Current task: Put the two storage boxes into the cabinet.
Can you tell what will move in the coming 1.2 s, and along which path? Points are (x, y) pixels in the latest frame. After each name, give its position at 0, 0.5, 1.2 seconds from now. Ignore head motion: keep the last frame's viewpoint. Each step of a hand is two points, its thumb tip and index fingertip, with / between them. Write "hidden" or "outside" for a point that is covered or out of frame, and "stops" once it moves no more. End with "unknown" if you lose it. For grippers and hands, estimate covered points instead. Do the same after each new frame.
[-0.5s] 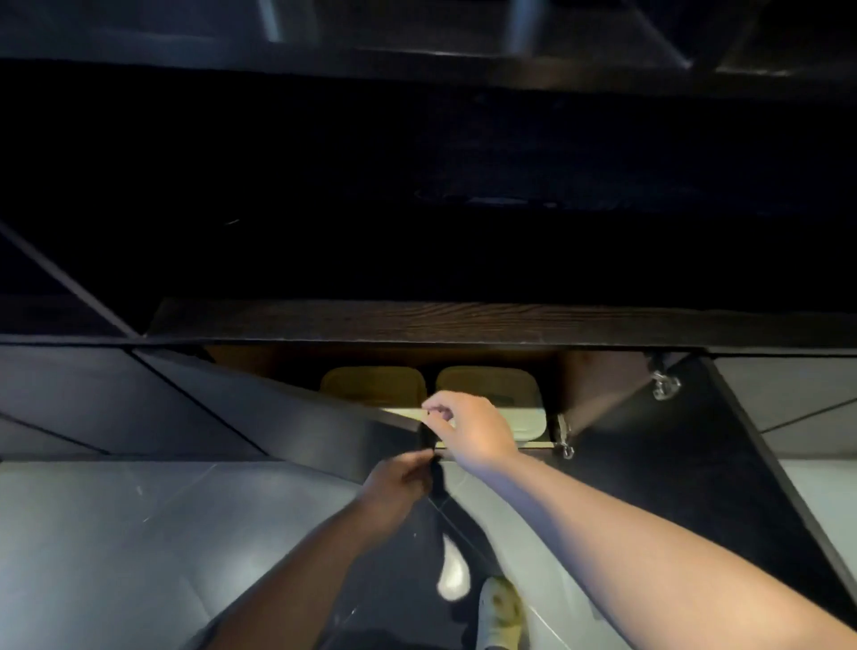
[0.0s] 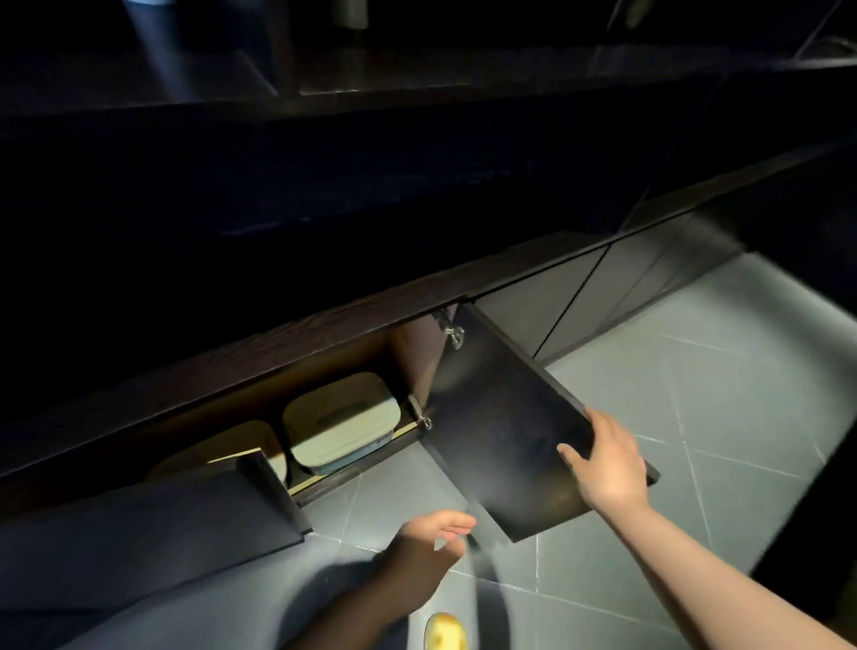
dark cabinet door: (516, 426) (522, 428) (373, 396)
left hand: (461, 546)/(473, 529) (508, 541)/(522, 519) (314, 532)/(306, 488)
right hand: (564, 445)/(590, 412) (587, 519)/(601, 475) (318, 501)/(313, 458)

